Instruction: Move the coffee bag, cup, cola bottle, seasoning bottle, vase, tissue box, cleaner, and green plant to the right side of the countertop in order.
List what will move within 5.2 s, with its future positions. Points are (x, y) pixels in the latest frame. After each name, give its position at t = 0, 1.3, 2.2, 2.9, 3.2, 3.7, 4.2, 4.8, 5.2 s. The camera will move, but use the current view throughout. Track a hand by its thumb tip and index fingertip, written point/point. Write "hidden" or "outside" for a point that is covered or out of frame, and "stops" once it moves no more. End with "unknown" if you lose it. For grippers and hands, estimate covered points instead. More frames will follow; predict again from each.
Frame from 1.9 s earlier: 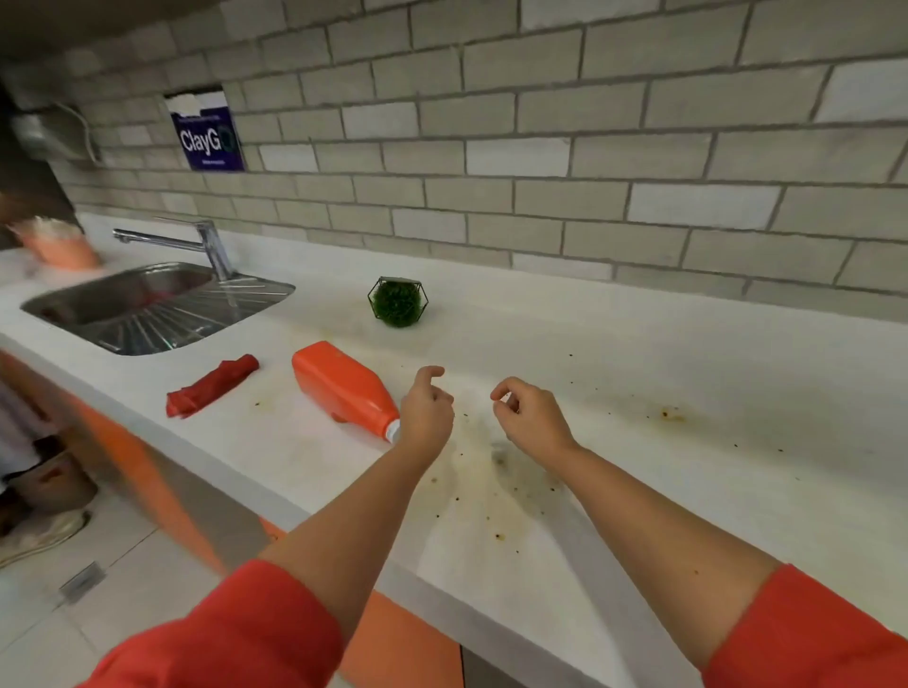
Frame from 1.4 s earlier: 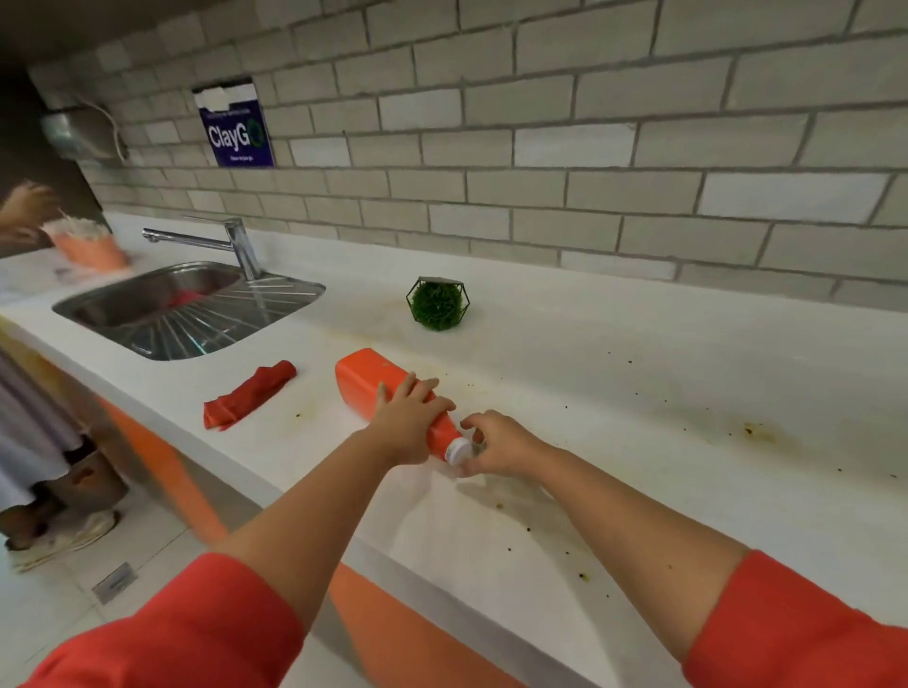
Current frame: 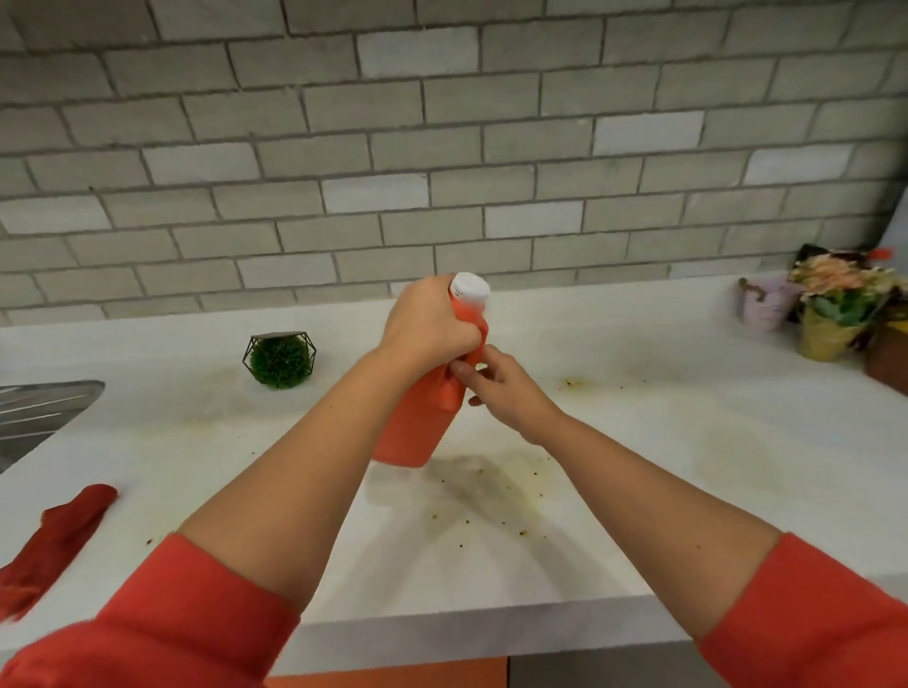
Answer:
orange cleaner bottle with white cap: (430, 383) outside outside outside outside stops
left hand: (465, 334)/(467, 320) outside outside outside outside (797, 355)/(796, 370) (528, 389)/(514, 384) (362, 383)/(354, 381) (287, 374)/(276, 370)
right hand: (450, 359)/(448, 365) outside outside outside outside (820, 402)/(812, 407) (559, 419)/(559, 426) (412, 390)/(409, 386) (370, 383)/(369, 374)

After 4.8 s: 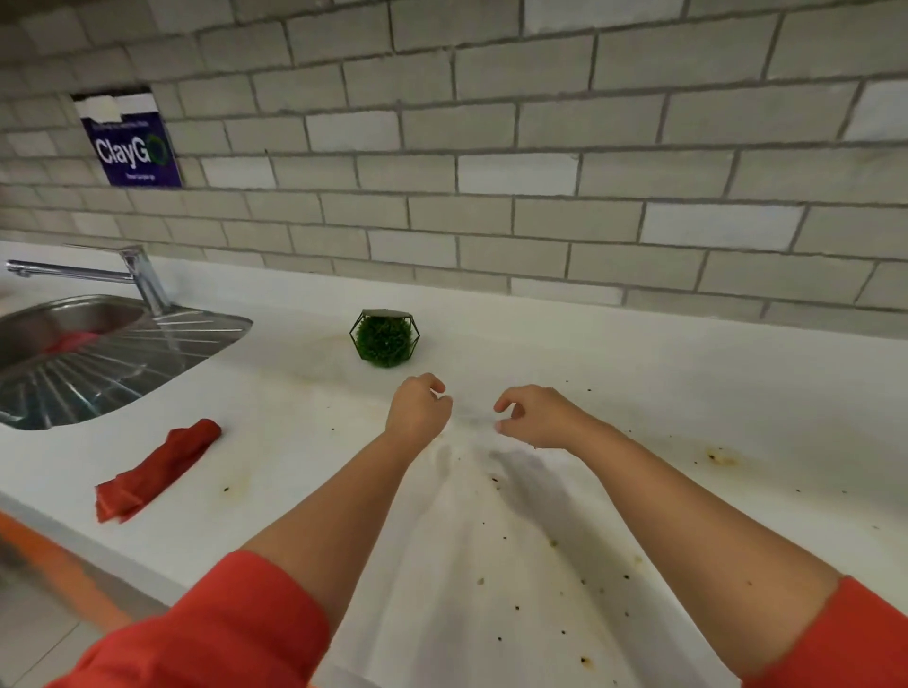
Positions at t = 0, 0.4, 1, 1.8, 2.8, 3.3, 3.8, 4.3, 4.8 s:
green plant in geometric wire frame: (384, 338) (381, 331) (386, 334) (543, 344) outside outside outside outside outside
left hand: (445, 393)/(439, 387) (381, 359)/(375, 351) (377, 333)/(373, 347) (508, 325)/(503, 344) outside outside outside outside outside
right hand: (494, 421)/(494, 411) (455, 394)/(459, 381) (455, 397)/(463, 393) (537, 393)/(586, 363) outside outside outside outside outside

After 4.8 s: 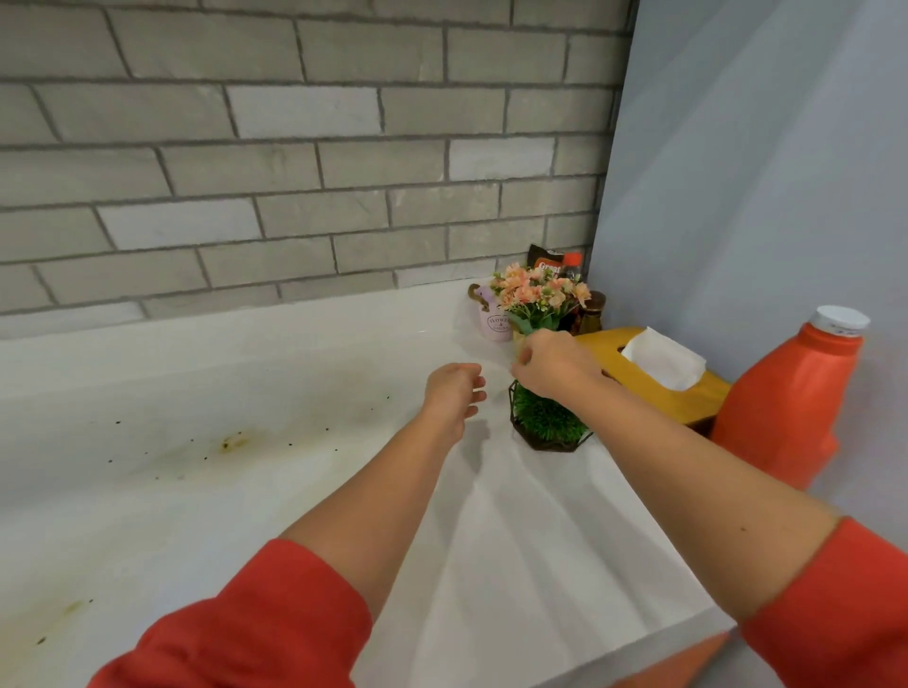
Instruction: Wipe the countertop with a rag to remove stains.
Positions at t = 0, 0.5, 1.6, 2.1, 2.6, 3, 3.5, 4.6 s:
left hand: (479, 372)/(484, 372) (281, 423)/(296, 419) outside outside outside outside outside outside
right hand: (515, 364)/(524, 361) (284, 433)/(299, 430) outside outside outside outside outside outside

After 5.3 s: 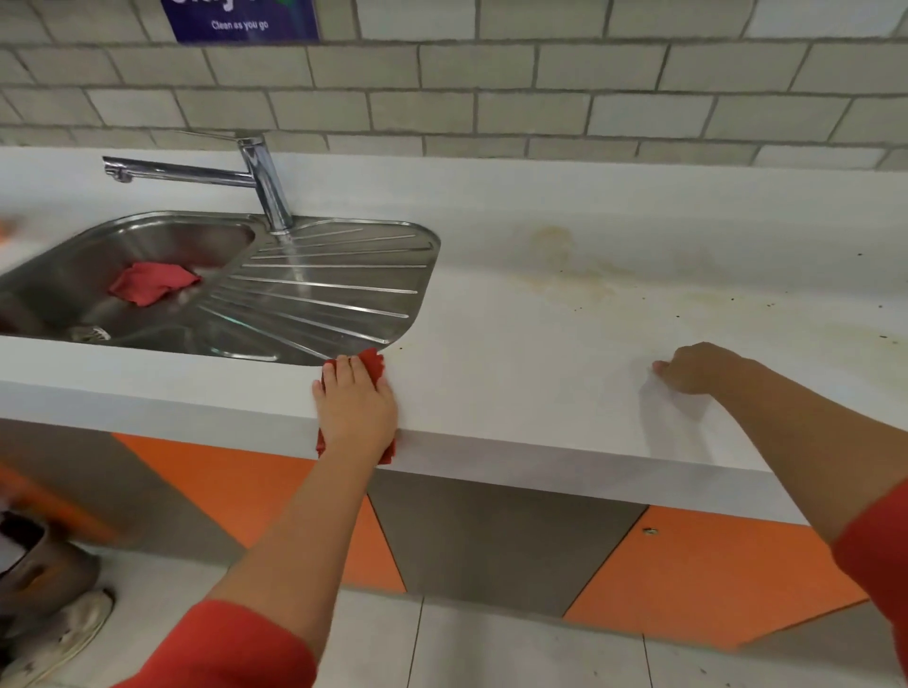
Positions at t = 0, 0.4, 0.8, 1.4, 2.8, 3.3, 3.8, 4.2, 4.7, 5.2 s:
dark red rag: (355, 406) (390, 379) (409, 372) (407, 394) (640, 370) (650, 374) (577, 344) (583, 347) (544, 298) (547, 280)
left hand: (375, 375)/(347, 356) (407, 350)/(395, 330) (433, 350)/(421, 323) (436, 377)/(419, 349) (670, 371)/(669, 342) (673, 373)/(663, 341) (576, 332)/(572, 308) (601, 346)/(605, 321) (566, 300)/(564, 278) (573, 284)/(574, 267)
right hand: (661, 355)/(682, 362) (651, 359)/(679, 369) (645, 354)/(673, 365) (644, 360)/(678, 372) (709, 342)/(712, 347) (691, 331)/(692, 352) (687, 338)/(685, 350) (669, 346)/(701, 334) (664, 351)/(694, 347) (662, 349)/(695, 346)

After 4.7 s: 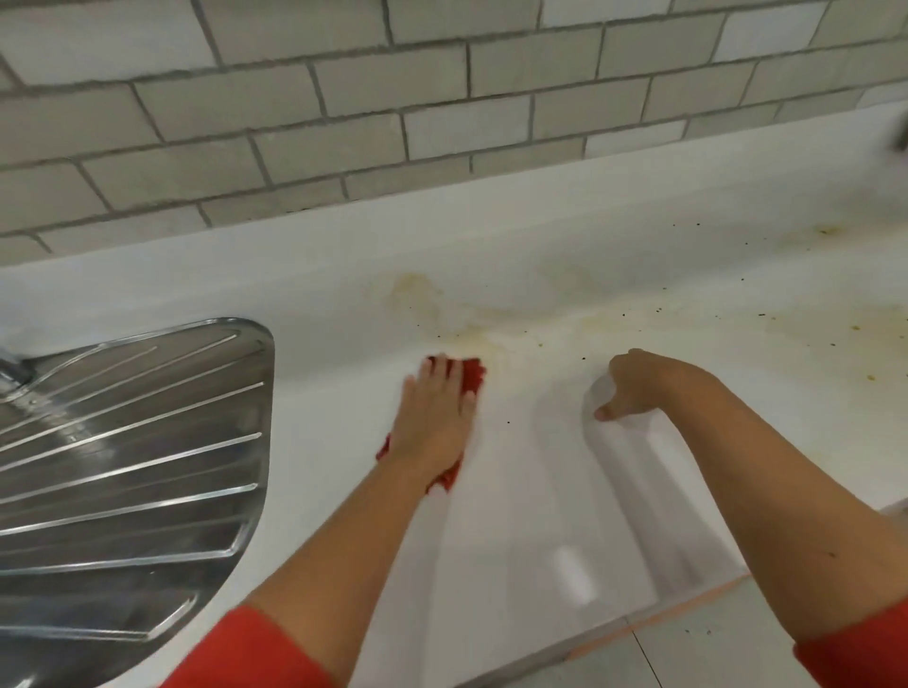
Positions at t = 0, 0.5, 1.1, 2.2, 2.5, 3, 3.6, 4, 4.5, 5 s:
dark red rag: (436, 418) (433, 383) (514, 416) (457, 414) (427, 385) (424, 366) (391, 358) (463, 313) (430, 281) (344, 299)
left hand: (460, 386)/(447, 353) (459, 357)/(452, 329) (548, 386)/(531, 353) (318, 329)/(318, 315) (303, 307)/(301, 306) (298, 300)/(297, 296) (307, 308)/(296, 299) (299, 305)/(284, 295) (304, 303)/(286, 297) (301, 297)/(281, 288)
right hand: (589, 414)/(614, 392) (588, 415)/(615, 393) (587, 415)/(615, 394) (421, 415)/(417, 376) (406, 373)/(399, 340) (410, 353)/(396, 315) (376, 353)/(357, 315) (451, 306)/(451, 273) (418, 277)/(414, 254) (332, 288)/(325, 280)

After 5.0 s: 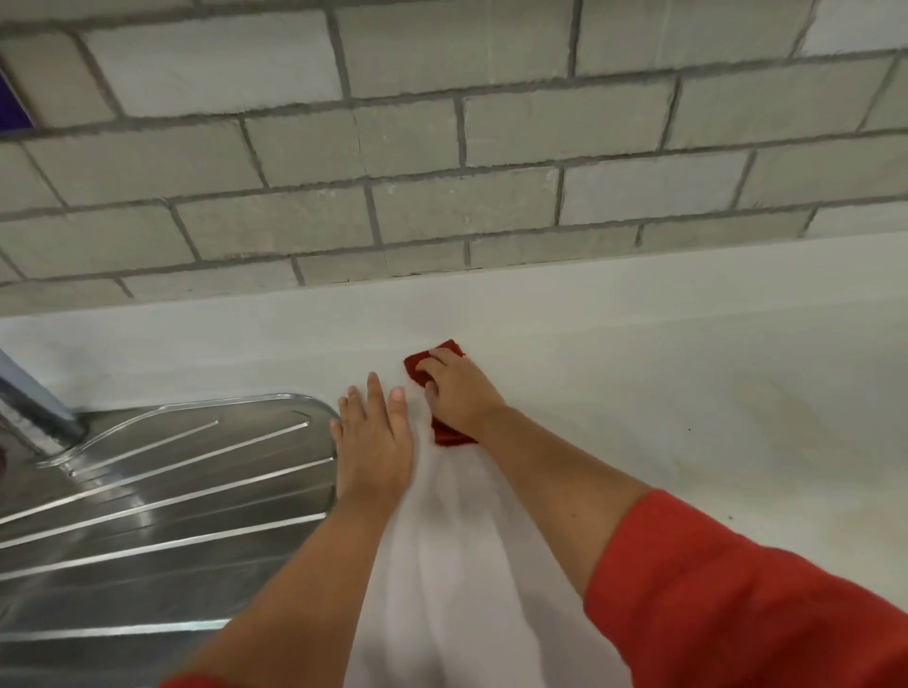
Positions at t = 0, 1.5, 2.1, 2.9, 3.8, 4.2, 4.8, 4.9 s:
dark red rag: (444, 393) (562, 451) (543, 384) (572, 359) (719, 516) (718, 580) outside outside
left hand: (393, 396)/(370, 374) (490, 388)/(490, 382) (572, 378)/(563, 346) (605, 350)/(594, 330) (793, 514)/(756, 460) (795, 580)/(754, 512) outside outside
right hand: (432, 379)/(424, 363) (577, 400)/(560, 367) outside outside outside outside outside outside

